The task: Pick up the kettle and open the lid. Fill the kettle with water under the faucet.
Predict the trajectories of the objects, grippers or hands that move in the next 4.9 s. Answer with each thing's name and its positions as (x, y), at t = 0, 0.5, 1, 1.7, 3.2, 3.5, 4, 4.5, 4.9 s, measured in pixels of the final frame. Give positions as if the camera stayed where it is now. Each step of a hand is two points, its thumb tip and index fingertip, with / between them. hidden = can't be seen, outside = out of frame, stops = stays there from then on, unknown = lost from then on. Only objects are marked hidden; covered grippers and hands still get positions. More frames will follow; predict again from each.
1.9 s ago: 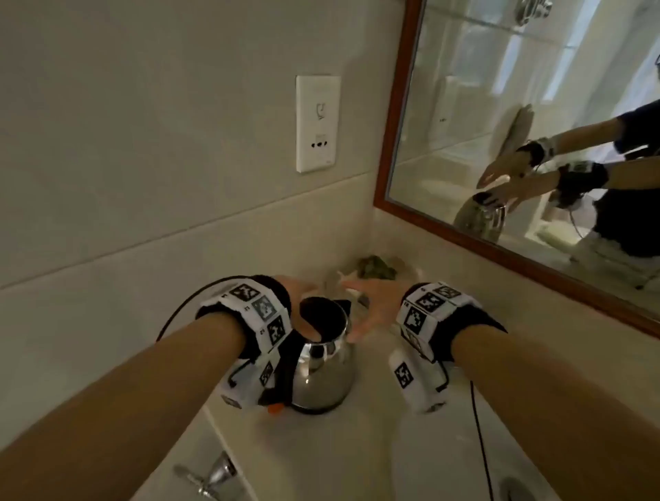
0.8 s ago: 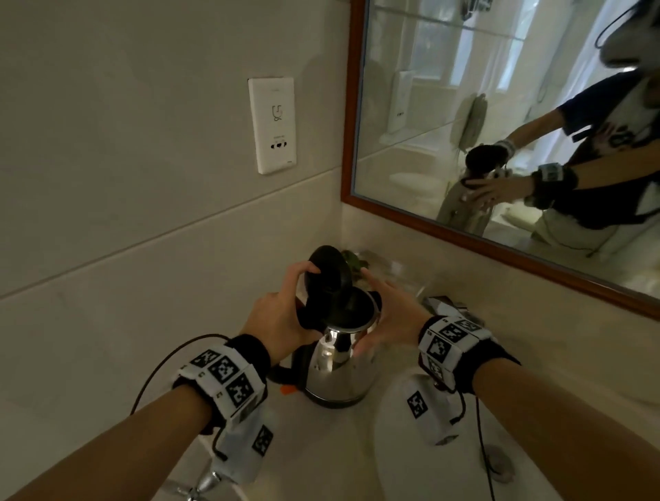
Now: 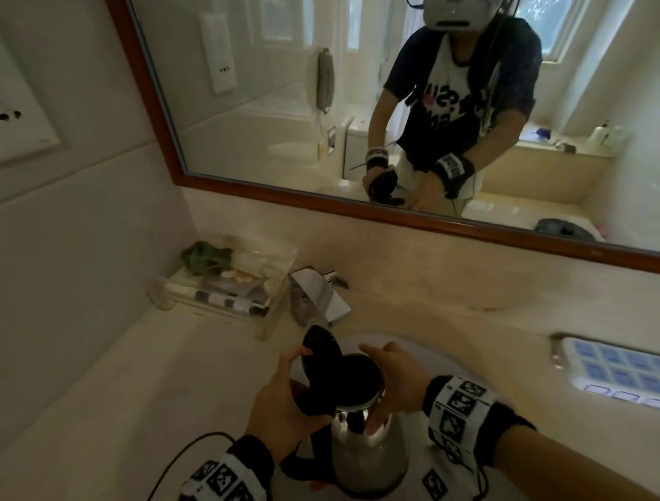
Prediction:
steel electric kettle with black lid: (363, 432) (362, 403) (361, 397) stops
left hand: (334, 416)/(319, 354) (339, 396)/(325, 346) (341, 393)/(323, 341) (337, 390)/(321, 342) (335, 388)/(316, 337) stops
right hand: (361, 430)/(357, 344) (358, 387)/(360, 328) (367, 330)/(352, 302) (368, 397)/(362, 329) (366, 391)/(359, 324) (367, 392)/(361, 326) (369, 391)/(360, 331) stops

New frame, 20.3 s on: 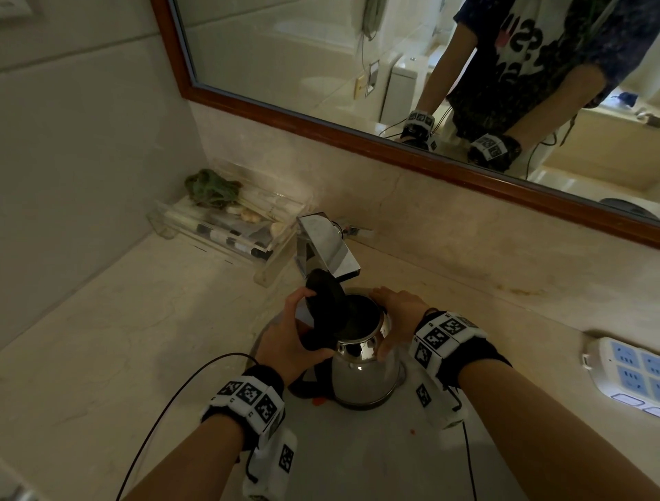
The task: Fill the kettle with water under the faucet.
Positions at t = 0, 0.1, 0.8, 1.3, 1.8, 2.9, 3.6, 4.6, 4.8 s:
right hand: (375, 356)/(363, 294) (376, 356)/(363, 294) (374, 360)/(359, 298) (373, 359)/(361, 299) (375, 358)/(361, 299) (378, 359)/(362, 299) (381, 314)/(383, 271) (387, 264)/(381, 229) (377, 262)/(373, 223)

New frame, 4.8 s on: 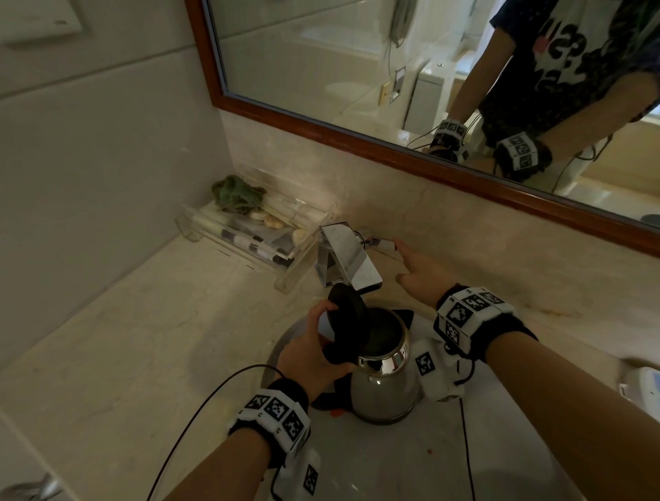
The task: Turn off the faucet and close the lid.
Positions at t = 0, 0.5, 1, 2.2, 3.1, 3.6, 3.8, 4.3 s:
steel electric kettle with black lid: (381, 370) (379, 370) (382, 371) (394, 387) (395, 391) (475, 452) outside outside
left hand: (357, 359)/(333, 299) (357, 359)/(331, 298) (357, 363)/(333, 301) (386, 393)/(407, 336) (390, 394)/(409, 332) (472, 471)/(530, 385) outside unknown
right hand: (399, 275)/(397, 235) (401, 276)/(395, 240) (396, 358)/(394, 291) (415, 401)/(421, 320) (407, 414)/(406, 331) (484, 477)/(495, 360) outside/(625, 406) unknown

